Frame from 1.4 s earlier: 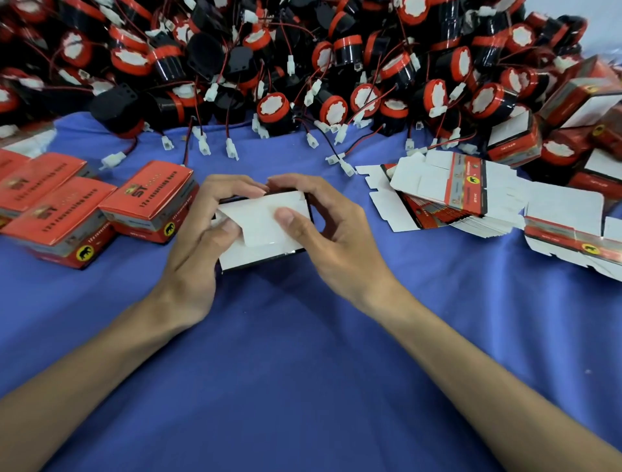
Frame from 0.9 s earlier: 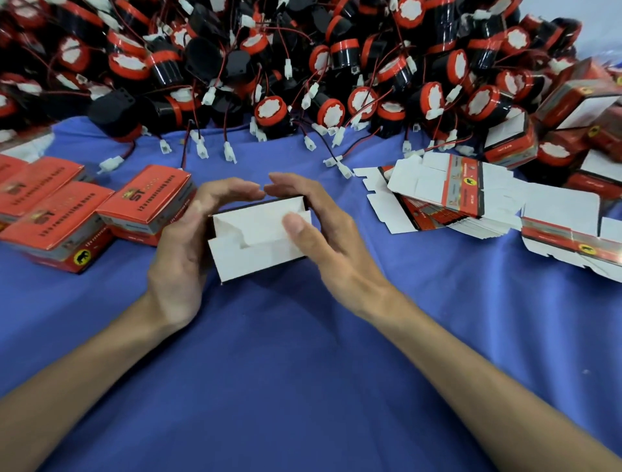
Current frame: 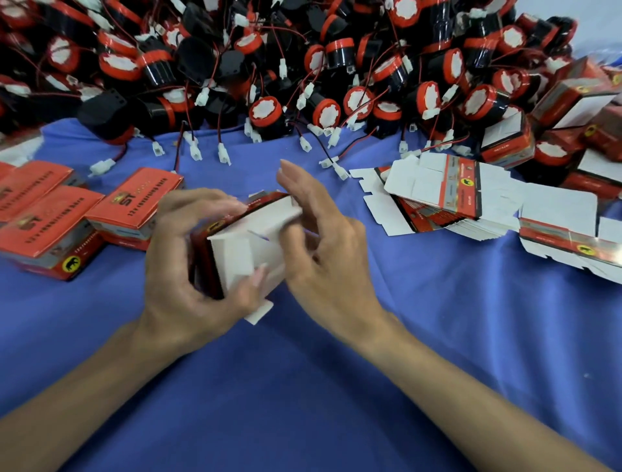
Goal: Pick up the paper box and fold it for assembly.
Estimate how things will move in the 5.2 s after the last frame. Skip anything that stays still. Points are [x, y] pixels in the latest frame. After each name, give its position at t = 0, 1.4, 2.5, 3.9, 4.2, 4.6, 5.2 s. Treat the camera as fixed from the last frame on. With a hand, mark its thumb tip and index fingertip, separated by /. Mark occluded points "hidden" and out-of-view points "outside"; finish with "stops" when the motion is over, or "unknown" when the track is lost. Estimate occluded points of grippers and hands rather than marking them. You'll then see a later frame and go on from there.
red and white paper box: [245, 251] [225, 211] [250, 234] [248, 244] [248, 242] [255, 242] [246, 226]
left hand: [261, 249]/[242, 195] [217, 230]/[216, 173] [229, 213]/[234, 201] [226, 220]/[251, 189] [236, 254]/[242, 216] [258, 247]/[257, 197] [236, 208]/[205, 169]
right hand: [290, 220]/[282, 165] [261, 231]/[272, 229] [286, 223]/[282, 157] [257, 233]/[228, 214] [253, 233]/[248, 192] [268, 227]/[259, 199] [276, 213]/[272, 186]

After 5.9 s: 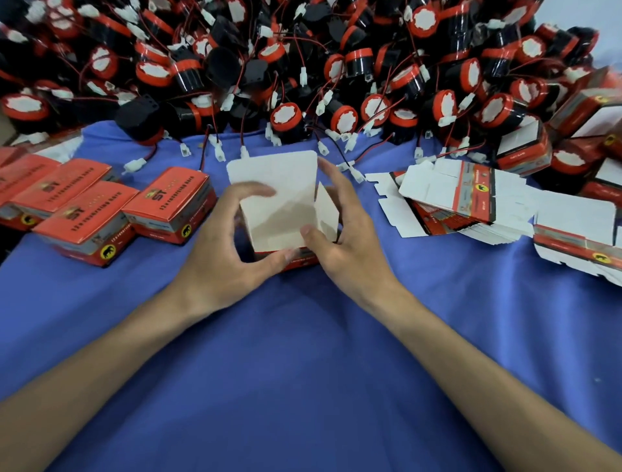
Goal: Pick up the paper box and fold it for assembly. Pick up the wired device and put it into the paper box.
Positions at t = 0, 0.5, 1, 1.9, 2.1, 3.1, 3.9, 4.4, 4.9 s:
red and white paper box: [285, 222] [283, 228] [283, 212] [299, 176] stops
black and red wired device: [289, 122] [289, 122] [289, 122] [365, 266] [317, 225] [309, 251] [300, 202] [289, 201] [292, 205]
left hand: [296, 247]/[275, 196] [293, 234]/[285, 223] [291, 245]/[269, 235] [323, 248]/[358, 188] [315, 224]/[365, 187] [293, 210]/[291, 205] [322, 222]/[274, 176] [326, 226]/[276, 189] [328, 227]/[267, 189]
right hand: [309, 228]/[315, 162] [290, 235]/[280, 214] [346, 178]/[344, 175] [363, 1]/[364, 31] [367, 4]/[367, 26] [295, 282]/[305, 205] [327, 250]/[313, 242] [337, 221]/[329, 192] [321, 224]/[301, 210]

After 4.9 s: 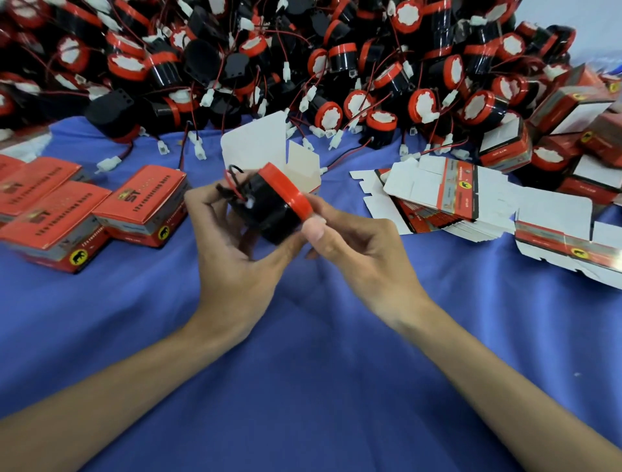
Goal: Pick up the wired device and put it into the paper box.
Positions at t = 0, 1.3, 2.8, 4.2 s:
red and white paper box: [275, 173] [276, 208] [285, 207] [278, 203]
black and red wired device: [272, 202] [280, 150] [283, 202] [283, 202]
left hand: [311, 225]/[246, 187] [268, 199]/[250, 170] [255, 204]/[281, 173] [289, 209]/[284, 197]
right hand: [302, 222]/[282, 208] [278, 168]/[292, 120] [336, 197]/[320, 196] [328, 197]/[314, 197]

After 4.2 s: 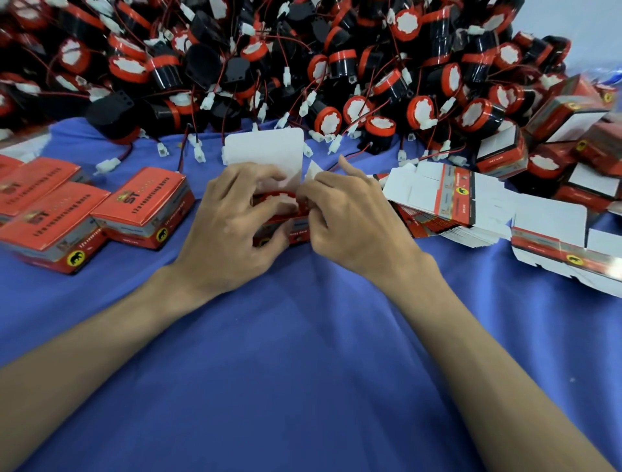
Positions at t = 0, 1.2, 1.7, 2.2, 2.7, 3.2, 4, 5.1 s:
red and white paper box: [277, 206] [275, 203] [281, 208] [284, 213] [278, 221] [283, 225] [291, 218] [199, 175]
closed red printed box: [144, 206] [144, 206] [144, 206] [144, 206] [144, 206] [144, 206] [144, 206] [102, 209]
closed red printed box: [54, 226] [54, 226] [54, 226] [54, 226] [54, 226] [54, 226] [54, 226] [33, 254]
left hand: [287, 213]/[283, 201] [279, 201]/[278, 182] [281, 194]/[245, 147] [256, 170]/[250, 174] [264, 193]/[281, 170] [280, 212]/[289, 180] [291, 220]/[300, 188] [188, 184]/[181, 157]
right hand: [326, 201]/[313, 201] [314, 204]/[298, 201] [310, 191]/[338, 122] [310, 170]/[302, 166] [293, 192]/[289, 178] [297, 205]/[300, 178] [306, 204]/[309, 193] [390, 183]/[408, 184]

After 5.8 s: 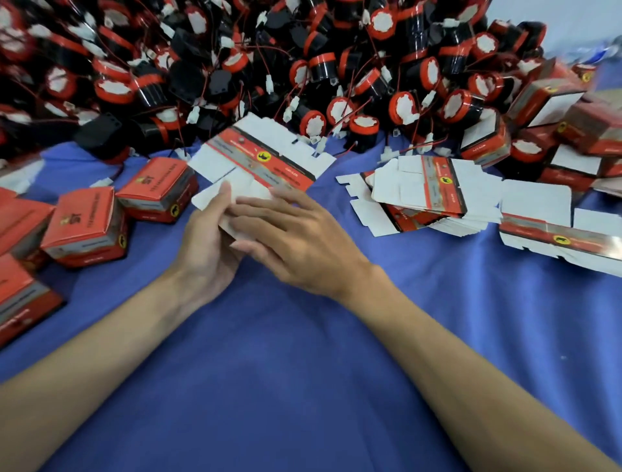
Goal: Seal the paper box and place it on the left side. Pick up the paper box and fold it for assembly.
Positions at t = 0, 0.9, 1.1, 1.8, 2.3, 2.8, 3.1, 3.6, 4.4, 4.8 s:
red and white paper box blank: [258, 165] [272, 196] [274, 200] [271, 165] [252, 184] [261, 203] [284, 156] [262, 194] [275, 188] [265, 198]
left hand: [229, 180]/[273, 194] [253, 203]/[243, 181] [255, 200]/[255, 196] [266, 192]/[254, 185] [254, 177]/[247, 208] [258, 189]/[259, 202] [271, 195]/[214, 150] [278, 198]/[259, 166] [252, 184]/[253, 169] [213, 142]/[221, 124]
right hand: [239, 226]/[240, 213] [304, 189]/[320, 174] [310, 190]/[321, 180] [329, 167]/[304, 190] [323, 166]/[286, 192] [272, 211]/[294, 174] [313, 193]/[313, 138] [279, 215]/[271, 155] [314, 198]/[321, 180] [306, 177]/[294, 151]

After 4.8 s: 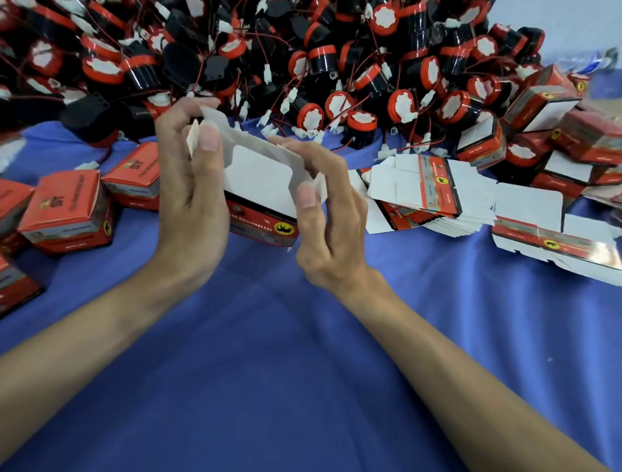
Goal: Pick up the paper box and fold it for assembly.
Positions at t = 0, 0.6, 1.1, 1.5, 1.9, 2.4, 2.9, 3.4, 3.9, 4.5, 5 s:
red and white paper box blank: [260, 190] [257, 202] [251, 207] [255, 207] [258, 201] [261, 195] [256, 201] [250, 205] [242, 204] [259, 199] [268, 208]
left hand: [207, 129]/[216, 111] [212, 141]/[239, 165] [226, 170]/[245, 178] [234, 183]/[239, 190] unknown
right hand: [303, 171]/[291, 143] [286, 178]/[281, 167] [278, 187]/[275, 202] [270, 193]/[274, 183] unknown

